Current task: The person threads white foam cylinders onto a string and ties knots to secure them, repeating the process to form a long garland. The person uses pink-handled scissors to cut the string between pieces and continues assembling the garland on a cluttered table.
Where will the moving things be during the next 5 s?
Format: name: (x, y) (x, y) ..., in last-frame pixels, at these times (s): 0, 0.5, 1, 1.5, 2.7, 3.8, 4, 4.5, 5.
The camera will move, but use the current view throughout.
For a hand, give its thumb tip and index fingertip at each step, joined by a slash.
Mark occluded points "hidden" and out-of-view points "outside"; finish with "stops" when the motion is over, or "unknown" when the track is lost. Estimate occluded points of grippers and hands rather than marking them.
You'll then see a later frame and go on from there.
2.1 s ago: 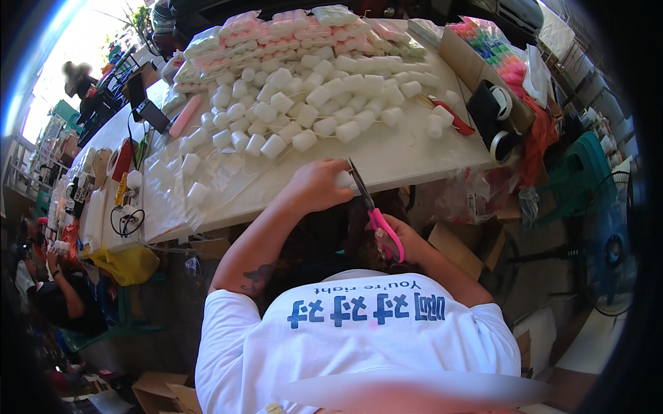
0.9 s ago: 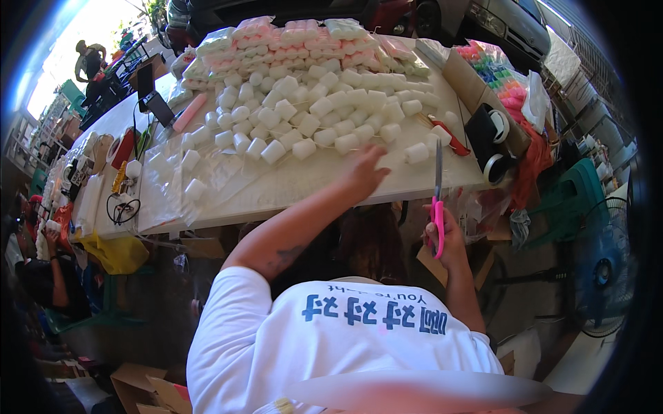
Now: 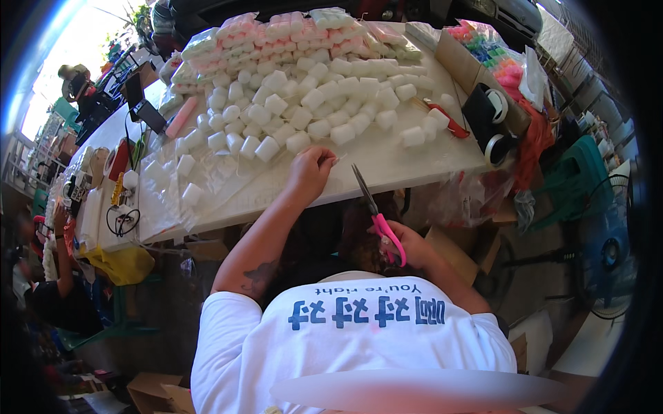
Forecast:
pink-handled scissors: (375, 212) (361, 207) (367, 207) (438, 169) (429, 184) (415, 187) (433, 157) (411, 145) (411, 145)
white foam cylinder garland: (284, 136) (284, 136) (284, 136) (284, 136) (284, 136) (284, 136) (284, 136) (317, 131) (301, 109)
left hand: (334, 161)/(331, 160) (339, 168)/(334, 166) (333, 166)/(331, 163) (232, 166)/(224, 157) (192, 191)/(192, 193) (179, 177)/(180, 168) (194, 177)/(192, 169) (305, 131)/(308, 120) (275, 90)/(279, 88)
right hand: (377, 239)/(370, 232) (368, 226)/(365, 225) (383, 229)/(380, 225) (474, 178)/(466, 155) (467, 201)/(459, 173) (441, 193)/(440, 167) (463, 169)/(456, 146) (396, 125)/(389, 106) (371, 65)/(372, 49)

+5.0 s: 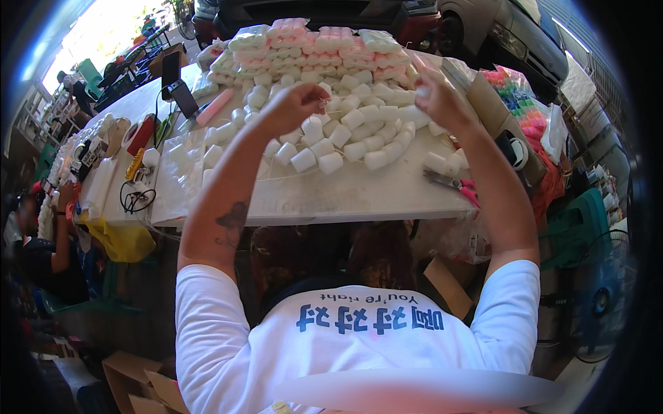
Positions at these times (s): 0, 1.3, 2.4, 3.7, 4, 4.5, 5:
white foam cylinder garland: (342, 126) (378, 104) (344, 126) (333, 15) (330, 38) (296, 144) (285, 147)
left hand: (322, 102)/(325, 101) (364, 162)/(372, 160) (343, 225)/(356, 215) unknown
right hand: (415, 98)/(418, 82) (388, 26)/(380, 20) (350, 134)/(342, 106) (358, 12)/outside (349, 43)/(332, 17) (256, 124)/(251, 108) (258, 114)/(266, 94)

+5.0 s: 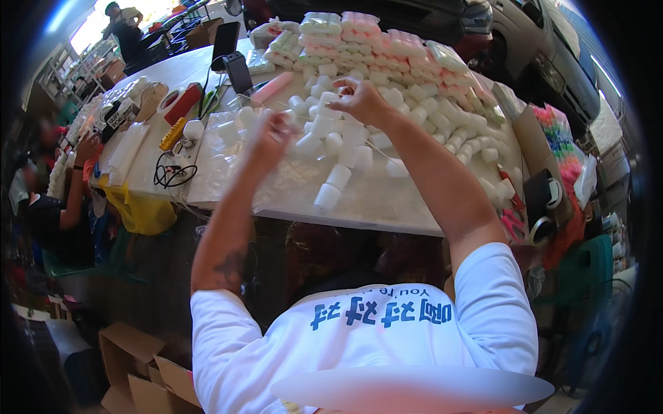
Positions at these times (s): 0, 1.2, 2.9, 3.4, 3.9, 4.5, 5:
pink-handled scissors: (508, 218) (508, 218) (508, 218) (508, 218) (512, 228) (451, 260) (413, 257)
white foam cylinder garland: (347, 145) (383, 131) (354, 178) (334, 159) (334, 167) stops
white foam cylinder: hidden hidden (410, 230) (370, 206) (378, 250) (381, 246) (373, 253)
left hand: (293, 137)/(282, 121) (339, 162)/(325, 135) (399, 228)/(395, 197) (372, 204)/(360, 158) (376, 245)/(365, 201) (377, 251)/(384, 190) (371, 256)/(381, 197)
right hand: (328, 106)/(336, 87) (426, 115)/(414, 127) (406, 230)/(399, 213) (493, 215)/(494, 202) (510, 234)/(512, 211) (449, 281)/(434, 255) (415, 280)/(403, 262)

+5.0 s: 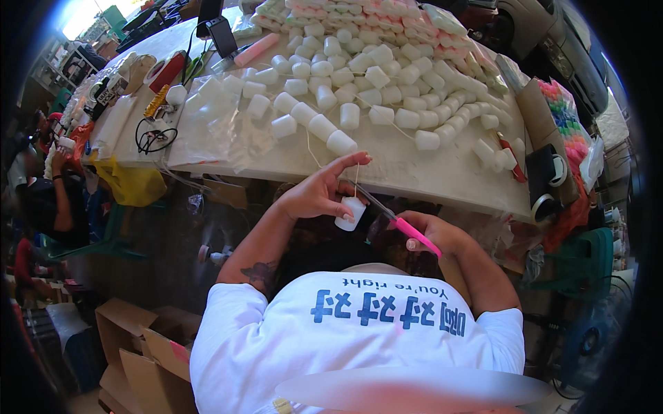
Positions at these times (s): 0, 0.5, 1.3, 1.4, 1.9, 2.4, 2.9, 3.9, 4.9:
pink-handled scissors: (394, 218) (448, 187) (505, 157) (505, 162) (490, 178) stops
white foam cylinder garland: (311, 120) (311, 117) (308, 116) (307, 115) (307, 116) (305, 115) (295, 73) (287, 115) (295, 123)
white foam cylinder: (350, 213) (393, 201) (491, 161) (483, 152) stops
left hand: (351, 218)/(365, 154) (394, 198)/(373, 144) (362, 163)/(361, 140) (365, 164)/(364, 141) (354, 179)/(363, 165) (351, 174)/(368, 158) (306, 147)/(288, 113) (316, 158)/(315, 127) (375, 180)/(377, 157)
right hand: (402, 248)/(390, 228) (414, 218)/(426, 192) (498, 175)/(510, 161) (503, 185)/(513, 168) (508, 191)/(506, 176) (372, 177)/(369, 168) (315, 6)/(320, 12) (419, 163)/(415, 158) (391, 180)/(388, 173)

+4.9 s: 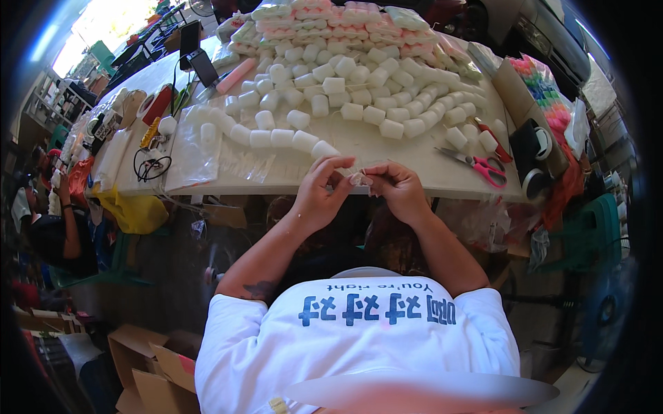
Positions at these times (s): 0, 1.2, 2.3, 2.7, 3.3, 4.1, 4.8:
left hand: (352, 181)/(351, 160) (362, 174)/(359, 171) (356, 175)/(355, 173) (343, 168)/(349, 166) (352, 174)/(351, 174) (347, 168)/(340, 177) (349, 176)/(344, 179)
right hand: (369, 179)/(365, 173) (375, 180)/(374, 176) (376, 178)/(377, 177) (354, 178)/(349, 180) (362, 177)/(353, 177) (364, 179)/(365, 173) (365, 182)/(368, 179)

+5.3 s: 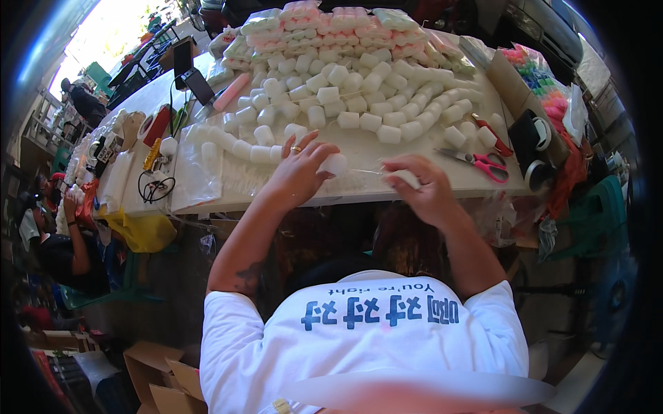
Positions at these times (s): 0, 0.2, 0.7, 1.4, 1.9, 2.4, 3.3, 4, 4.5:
pink-handled scissors: (473, 159) (473, 159) (471, 158) (469, 169) (497, 188) (463, 191) (389, 216) (462, 172) (463, 157)
white foam cylinder garland: (263, 154) (264, 154) (277, 162) (258, 157) (258, 157) (258, 157) (261, 155) (243, 150) (241, 151)
white foam cylinder: (335, 166) (347, 168) (353, 179) (312, 180) (314, 180) (316, 179) (369, 156) stops
left hand: (327, 175)/(335, 152) (346, 182)/(347, 153) (364, 180)/(352, 154) (368, 179)/(348, 160) (361, 168)/(348, 157) (365, 172)/(353, 157) (352, 163)/(347, 149) (326, 148)/(324, 148) (319, 151)/(317, 148)
right hand: (397, 177)/(394, 165) (474, 162)/(473, 150) (487, 160)/(483, 149) (488, 186)/(483, 161) (425, 186)/(440, 133) (378, 187)/(396, 152) (397, 232)/(384, 231) (481, 186)/(478, 162) (324, 147)/(317, 138)

